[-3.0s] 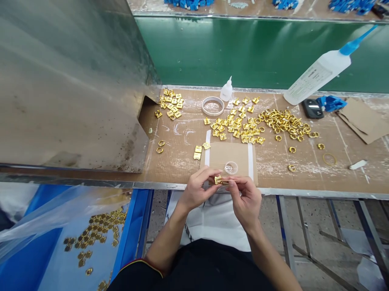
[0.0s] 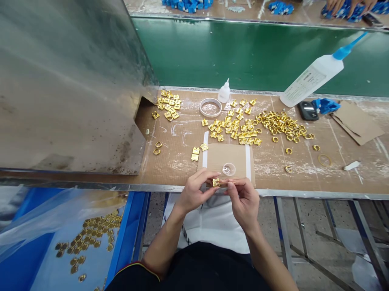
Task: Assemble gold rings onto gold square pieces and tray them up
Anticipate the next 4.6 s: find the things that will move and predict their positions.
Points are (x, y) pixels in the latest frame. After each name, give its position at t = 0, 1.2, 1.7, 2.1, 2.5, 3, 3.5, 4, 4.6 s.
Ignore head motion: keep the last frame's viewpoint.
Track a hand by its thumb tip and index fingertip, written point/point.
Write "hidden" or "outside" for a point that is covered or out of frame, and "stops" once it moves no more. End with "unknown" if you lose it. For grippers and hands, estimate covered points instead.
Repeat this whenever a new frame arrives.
thin applicator stick: (226, 183) (235, 167) (237, 168) (242, 173) (226, 180) stops
right hand: (229, 183)/(227, 184) (235, 165)/(229, 168) (241, 167)/(236, 170) (247, 172)/(244, 172) (232, 179)/(227, 180) stops

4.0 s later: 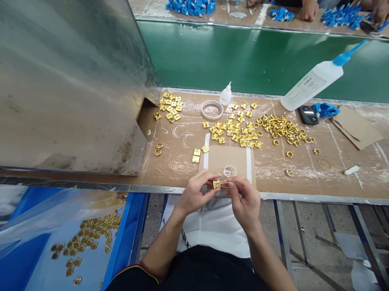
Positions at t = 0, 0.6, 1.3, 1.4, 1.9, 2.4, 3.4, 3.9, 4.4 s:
gold square piece: (217, 184) (217, 185) (217, 184) (217, 184) (217, 184) (217, 184) (215, 185) (217, 190) (189, 226)
thin applicator stick: (226, 184) (226, 184) (226, 184) (225, 184) (225, 184) (225, 184) (238, 179) (235, 172) hidden
left hand: (219, 188)/(222, 177) (218, 187)/(222, 177) (219, 188)/(223, 178) (219, 188)/(223, 178) (218, 188)/(222, 177) (218, 187)/(223, 178) (219, 190)/(221, 179) (220, 196)/(219, 185) (192, 241)/(191, 217)
right hand: (229, 183)/(225, 183) (230, 182)/(226, 183) (229, 184)/(224, 185) (229, 184)/(225, 185) (229, 184)/(225, 185) (229, 184)/(225, 184) (242, 177)/(238, 177) (239, 173)/(240, 163) (192, 221)/(193, 227)

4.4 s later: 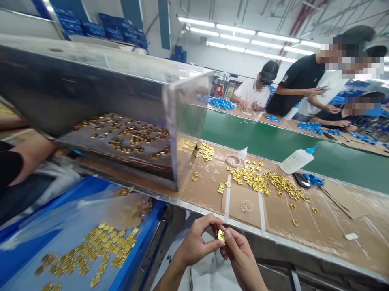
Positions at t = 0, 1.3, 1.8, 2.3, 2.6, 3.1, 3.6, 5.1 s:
gold square piece: (221, 235) (97, 258) (208, 224) (248, 208) (243, 202) stops
gold ring: hidden hidden (228, 208) (261, 198) (252, 198) (247, 197) (245, 198) (246, 201)
left hand: (226, 244)/(224, 226) (89, 269)/(101, 247) (210, 233)/(205, 214) (251, 213)/(248, 202) (245, 206)/(241, 197) (249, 202)/(242, 196) (249, 203)/(243, 196) (246, 204)/(242, 197)
right hand: (225, 229)/(219, 244) (109, 172)/(115, 165) (232, 212)/(225, 195) (264, 197)/(258, 190) (251, 198)/(251, 196) (249, 197)/(246, 196) (247, 199)/(243, 199) (255, 199)/(250, 197)

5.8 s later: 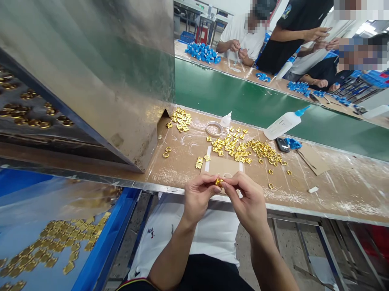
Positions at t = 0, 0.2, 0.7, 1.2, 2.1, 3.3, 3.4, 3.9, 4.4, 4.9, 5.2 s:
gold square piece: (218, 183) (218, 182) (216, 180) (218, 181) (234, 201) (224, 207) (223, 209) (215, 208) (218, 206) (206, 200) (204, 203)
gold ring: (220, 182) (220, 180) (218, 178) (220, 180) (231, 195) (221, 201) (220, 203) (216, 202) (219, 199) (211, 194) (207, 196)
left hand: (224, 187)/(220, 179) (223, 186)/(218, 178) (221, 184)/(217, 175) (215, 180)/(216, 175) (231, 200)/(229, 190) (229, 212)/(230, 193) (230, 217)/(230, 197) (217, 216)/(222, 195) (219, 209)/(219, 188) (208, 205)/(207, 202) (203, 200)/(201, 203)
right hand: (223, 182)/(220, 188) (223, 181)/(220, 187) (220, 179)/(217, 180) (219, 188)/(216, 182) (227, 200)/(224, 202) (220, 199)/(218, 206) (220, 202)/(218, 208) (220, 199)/(217, 205) (220, 201)/(219, 208) (214, 203)/(209, 205) (220, 200)/(215, 198)

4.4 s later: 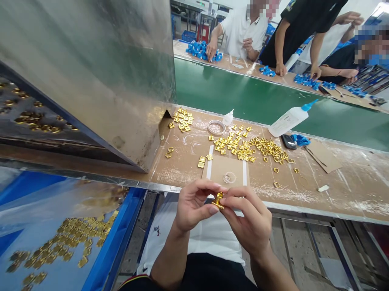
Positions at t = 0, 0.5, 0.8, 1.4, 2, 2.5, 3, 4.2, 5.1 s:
gold square piece: (218, 205) (206, 200) (204, 203) (201, 199) (201, 199) (199, 197) (195, 201) (189, 189) (201, 193)
gold ring: (219, 198) (211, 193) (207, 196) (204, 193) (205, 193) (202, 192) (199, 198) (196, 187) (208, 192)
left hand: (219, 209)/(219, 188) (207, 204)/(207, 202) (202, 200)/(201, 203) (201, 193)/(198, 199) (202, 196)/(199, 199) (197, 187)/(199, 198) (195, 187)/(199, 201) (191, 177)/(190, 187) (200, 189)/(201, 195)
right hand: (221, 200)/(220, 207) (214, 203)/(209, 205) (219, 200)/(215, 198) (209, 195)/(206, 195) (209, 194)/(207, 195) (203, 189)/(201, 194) (201, 197)/(198, 200) (200, 194)/(200, 193) (213, 204)/(210, 200)

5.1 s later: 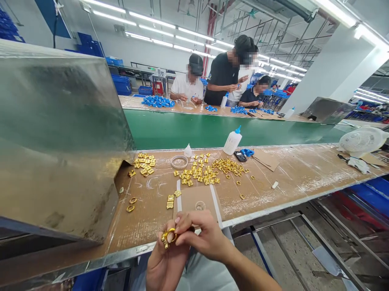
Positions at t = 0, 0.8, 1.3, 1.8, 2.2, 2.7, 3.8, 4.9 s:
gold square piece: (165, 240) (164, 243) (163, 244) (154, 240) (154, 241) (155, 243) (159, 241) (162, 240)
gold ring: (171, 235) (169, 238) (168, 239) (161, 236) (159, 236) (161, 239) (164, 236) (167, 236)
left hand: (162, 235)/(167, 242) (161, 236)/(164, 240) (162, 229)/(164, 236) (156, 237)/(159, 236) (154, 237)/(159, 235) (149, 234)/(164, 238) (155, 235)/(162, 239) (158, 233)/(167, 236)
right hand: (173, 246)/(174, 242) (168, 232)/(165, 239) (166, 231)/(166, 241) (162, 246)/(158, 241) (159, 246)/(157, 248) (159, 249)/(157, 248) (164, 245)/(163, 246) (169, 242)/(167, 249)

